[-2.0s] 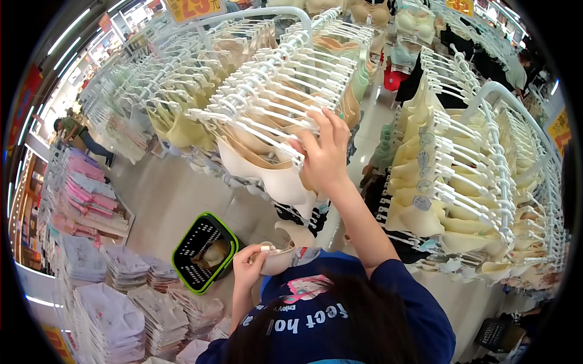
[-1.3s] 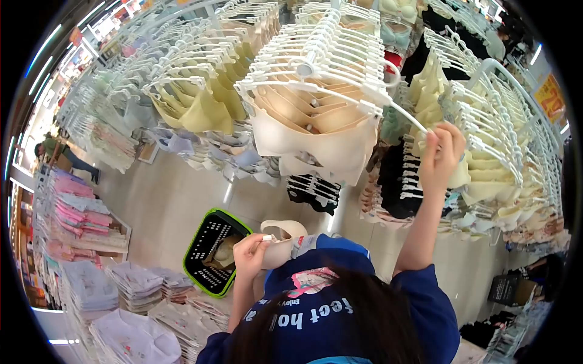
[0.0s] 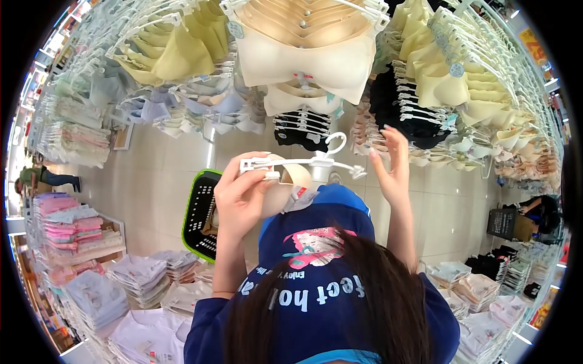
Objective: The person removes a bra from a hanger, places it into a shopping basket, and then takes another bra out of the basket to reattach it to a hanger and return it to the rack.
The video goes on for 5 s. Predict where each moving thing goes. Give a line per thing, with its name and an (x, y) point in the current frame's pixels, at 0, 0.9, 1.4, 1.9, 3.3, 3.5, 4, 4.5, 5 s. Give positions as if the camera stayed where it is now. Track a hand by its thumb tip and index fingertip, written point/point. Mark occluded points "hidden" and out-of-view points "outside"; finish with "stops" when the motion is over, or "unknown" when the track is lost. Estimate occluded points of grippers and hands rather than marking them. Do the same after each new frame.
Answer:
white plastic clip hanger: (319, 163) (353, 156) (364, 167) (357, 168) (320, 136) (298, 127) (192, 147) (206, 142) (239, 207)
beige bra: (282, 189) (306, 189) (303, 186) (294, 187) (251, 171) (241, 181) (222, 200) (237, 192) (277, 213)
left hand: (269, 180)/(267, 173) (288, 182)/(293, 176) (285, 174)/(284, 168) (287, 179)/(275, 166) (204, 148)/(202, 129) (179, 168)/(175, 146) (128, 220)/(129, 208) (146, 200)/(150, 191) (223, 222)/(191, 221)
right hand: (373, 150)/(380, 135) (312, 164)/(309, 145) (321, 157)/(322, 150) (303, 162)/(303, 158) (288, 131)/(282, 134) (248, 130)/(234, 143) (291, 124)/(270, 104) (314, 110)/(298, 105) (289, 176)/(282, 171)

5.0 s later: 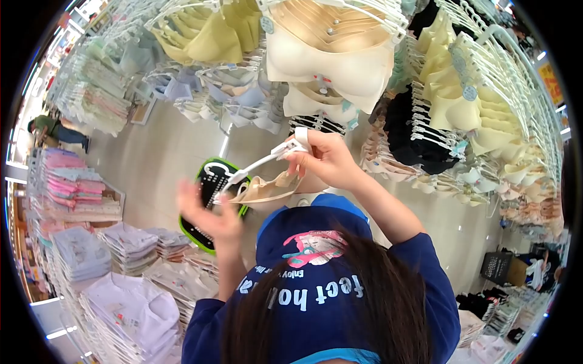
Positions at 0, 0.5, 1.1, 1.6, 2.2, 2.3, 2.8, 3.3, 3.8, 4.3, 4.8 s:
white plastic clip hanger: (237, 177) (279, 176) (328, 142) (351, 120) (344, 120) (343, 120) (343, 154) (352, 152) (359, 153) (347, 165) (342, 162)
beige bra: (271, 189) (340, 188) (365, 172) (379, 156) (373, 170) (372, 172) (376, 187) (391, 191) (398, 189) (386, 191) (390, 185)
left hand: (219, 190)/(189, 179) (330, 164)/(316, 140) (370, 145)/(370, 135) (385, 126)/(388, 121) (379, 125)/(378, 120) (377, 122)/(376, 118) (376, 164)/(381, 158) (389, 172)/(391, 138) (388, 182)/(394, 164) (389, 163)/(390, 156) (397, 164)/(396, 158)
right hand: (288, 156)/(284, 152) (351, 165)/(339, 158) (372, 154)/(370, 147) (378, 156)/(378, 143) (377, 166)/(373, 161) (377, 170)/(373, 164) (391, 175)/(393, 169) (403, 175)/(401, 170) (405, 173)/(407, 170) (396, 178)/(397, 171) (397, 175)/(401, 169)

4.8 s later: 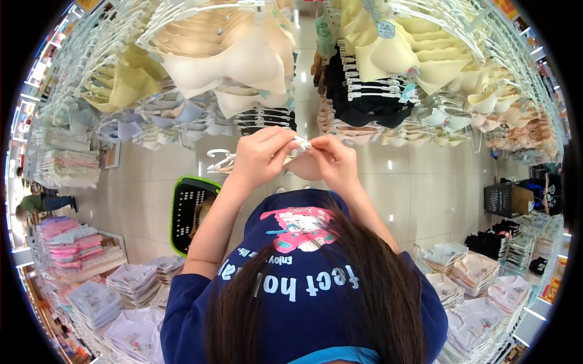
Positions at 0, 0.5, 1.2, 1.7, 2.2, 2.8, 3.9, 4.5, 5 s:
white plastic clip hanger: (232, 164) (236, 155) (247, 146) (277, 152) (321, 117) (390, 65) (353, 21) (310, 21) (340, 10)
beige bra: (299, 166) (301, 162) (243, 154) (259, 151) (306, 128) (344, 95) (334, 43) (301, 47) (309, 37)
cream bra on white hanger: (225, 67) (225, 67) (225, 67) (225, 67) (225, 67) (225, 67) (219, 72) (214, 74) (209, 77)
left hand: (295, 143)/(293, 137) (298, 138)/(295, 134) (313, 159)/(316, 149) (333, 177)/(334, 170) (302, 154)/(321, 143) (181, 33)/(179, 15) (180, 27)/(179, 19) (176, 27)/(183, 16) (163, 31)/(170, 18)
right hand: (309, 151)/(311, 144) (312, 149)/(319, 132) (332, 136)/(329, 110) (294, 161)/(296, 159) (338, 126)/(335, 123) (399, 79)/(398, 74) (367, 32)/(366, 30) (326, 26)/(326, 25) (352, 19)/(350, 17)

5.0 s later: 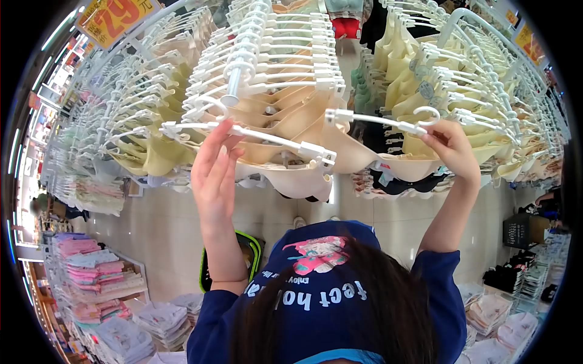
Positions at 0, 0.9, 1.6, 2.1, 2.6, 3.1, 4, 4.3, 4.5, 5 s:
white plastic clip hanger: (414, 129) (257, 129) (256, 99) (247, 80) (241, 88) hidden hidden hidden hidden hidden
beige bra: (381, 161) (262, 172) (253, 160) (257, 143) (263, 143) (263, 143) hidden hidden hidden hidden
cream bra on white hanger: (264, 175) (190, 238) (192, 235) (227, 213) (273, 174) (269, 162) (279, 168) (283, 164) (284, 165) (276, 168)
left hand: (221, 152)/(221, 121) (133, 256)/(129, 229) (140, 244)/(138, 220) (188, 220)/(184, 188) (269, 151)/(262, 115) (264, 118)/(243, 89) (273, 128)/(253, 101) (271, 117)/(250, 95) (267, 116)/(248, 95) (267, 125)/(248, 97)
right hand: (422, 135)/(420, 132) (279, 127)/(274, 122) (279, 95)/(271, 93) (265, 82)/(261, 76) (270, 88)/(253, 79) (363, 107)/(362, 88) (377, 164)/(374, 151) (385, 169)/(381, 158) (388, 170)/(384, 160) (361, 175)/(354, 167)

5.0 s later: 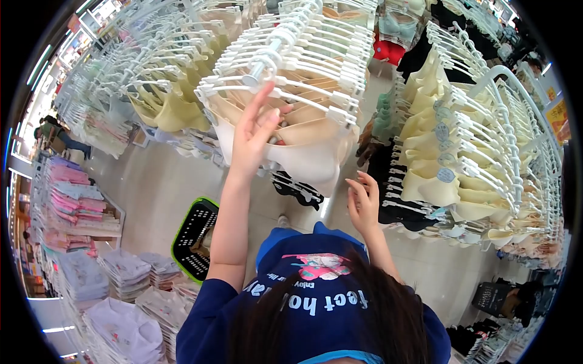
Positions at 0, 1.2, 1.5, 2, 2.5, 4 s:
left hand: (278, 114)/(270, 83) (238, 292)/(241, 293) (249, 298)/(253, 299) (257, 308)/(262, 308) (232, 304)/(237, 303) (215, 239)/(212, 237)
right hand: (354, 192)/(350, 182) (334, 241)/(334, 242) (310, 223)/(310, 222) (363, 266)/(363, 267) (296, 252)/(298, 250) (297, 256)/(299, 259)

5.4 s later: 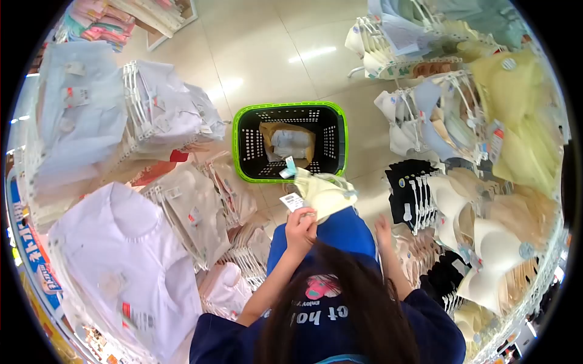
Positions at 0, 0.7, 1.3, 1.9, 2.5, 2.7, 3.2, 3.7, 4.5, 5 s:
pale yellow bra: (322, 195) (373, 255) (395, 316) (411, 345) (406, 358) (416, 358) outside outside outside outside
left hand: (314, 219)/(313, 218) (339, 234)/(335, 203) (377, 317)/(384, 293) (422, 349)/(421, 340) (402, 360)/(400, 356) outside/(402, 361) outside outside/(410, 363) outside outside
right hand: (375, 223)/(379, 214) (369, 258)/(366, 234) (402, 316)/(415, 298) (412, 340)/(421, 336) outside/(401, 359) outside/(412, 360) outside outside outside outside/(435, 363)

